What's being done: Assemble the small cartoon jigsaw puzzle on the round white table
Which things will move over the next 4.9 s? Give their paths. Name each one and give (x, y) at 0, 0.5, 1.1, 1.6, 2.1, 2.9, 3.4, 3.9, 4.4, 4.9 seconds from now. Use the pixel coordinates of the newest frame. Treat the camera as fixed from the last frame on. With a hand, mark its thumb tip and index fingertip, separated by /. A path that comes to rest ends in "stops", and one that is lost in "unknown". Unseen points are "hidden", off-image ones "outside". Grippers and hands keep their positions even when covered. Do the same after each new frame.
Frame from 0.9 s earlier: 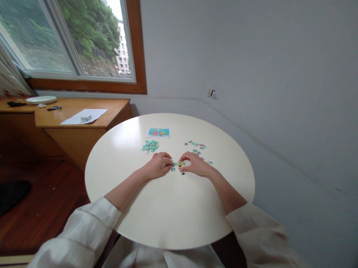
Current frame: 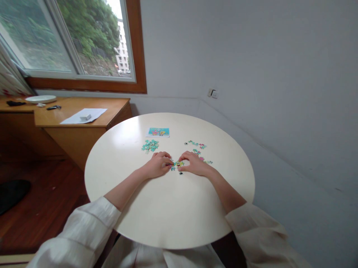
right hand: (178, 169)/(180, 163) (178, 164)/(178, 163) (178, 165)/(177, 163) (178, 165)/(177, 162) (181, 163)/(179, 164) (184, 160)/(179, 165) stops

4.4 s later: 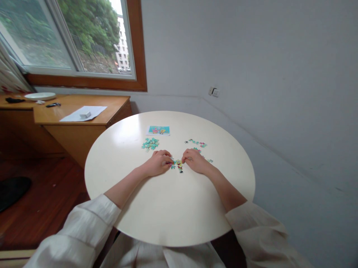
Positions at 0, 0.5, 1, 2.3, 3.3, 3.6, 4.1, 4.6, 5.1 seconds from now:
left hand: (171, 165)/(174, 164) (171, 165)/(174, 164) (171, 165)/(174, 164) (176, 172)/(183, 171) (177, 166)/(183, 163) (170, 158)/(172, 158) (172, 165)/(174, 157) (172, 162)/(174, 156) (169, 160)/(172, 158)
right hand: (186, 159)/(182, 165) (186, 157)/(181, 161) (183, 161)/(180, 167) (193, 151)/(187, 151) (198, 151)/(193, 151) (198, 149)/(195, 149) (197, 151)/(195, 150) (200, 149)/(197, 150) (196, 153)/(195, 152)

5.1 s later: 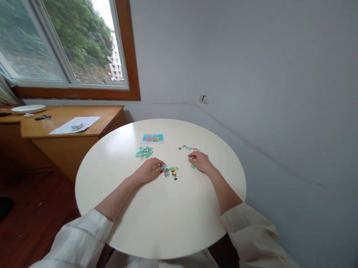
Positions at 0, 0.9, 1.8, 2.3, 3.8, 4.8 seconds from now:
small pale green puzzle piece: (189, 157) (185, 163) stops
right hand: (190, 159)/(188, 158) (185, 162)/(183, 163) (207, 149)/(203, 144) (199, 154)/(195, 150) (196, 163)/(197, 164) (197, 168)/(197, 166)

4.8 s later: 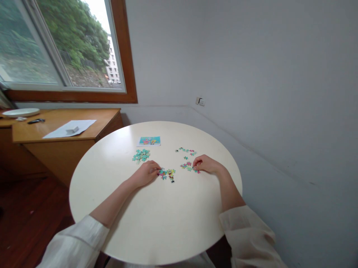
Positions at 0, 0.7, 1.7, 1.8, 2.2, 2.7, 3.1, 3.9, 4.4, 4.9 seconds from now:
small teal puzzle piece: (194, 168) (190, 159) (189, 162) (189, 162) stops
right hand: (194, 170)/(194, 168) (190, 162)/(188, 161) (190, 163)/(187, 161) (191, 163)/(187, 161) (190, 162)/(187, 160) (190, 161)/(187, 158) (189, 162)/(186, 159) (189, 163)/(186, 160) (187, 164)/(186, 160) (187, 164)/(185, 156)

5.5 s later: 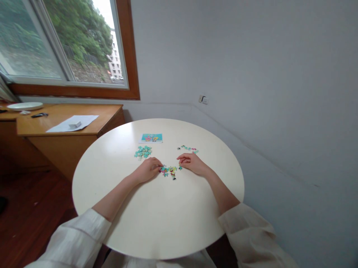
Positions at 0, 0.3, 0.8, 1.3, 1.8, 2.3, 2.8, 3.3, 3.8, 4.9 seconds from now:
small teal puzzle piece: (181, 167) (181, 168) (181, 168) (176, 166) (168, 172) (168, 173) (169, 173) (169, 173) (171, 170) (170, 170)
right hand: (179, 166)/(177, 161) (179, 166)/(177, 162) (179, 165)/(177, 162) (175, 163)/(172, 160) (168, 170)/(165, 166) (168, 171)/(165, 168) (168, 171)/(164, 169) (168, 170)/(164, 169) (170, 168)/(168, 164) (171, 166)/(169, 165)

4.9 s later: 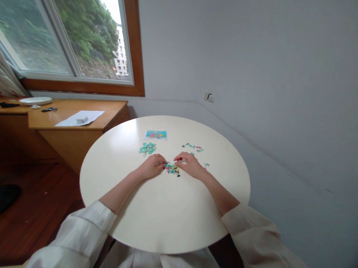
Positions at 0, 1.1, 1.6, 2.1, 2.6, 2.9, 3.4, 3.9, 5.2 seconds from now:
small teal puzzle piece: (175, 167) (173, 171) (183, 165) (182, 168) stops
right hand: (175, 163)/(174, 162) (172, 173)/(172, 169) (181, 163)/(181, 162) (180, 165)/(180, 165) (179, 167)/(179, 167) stops

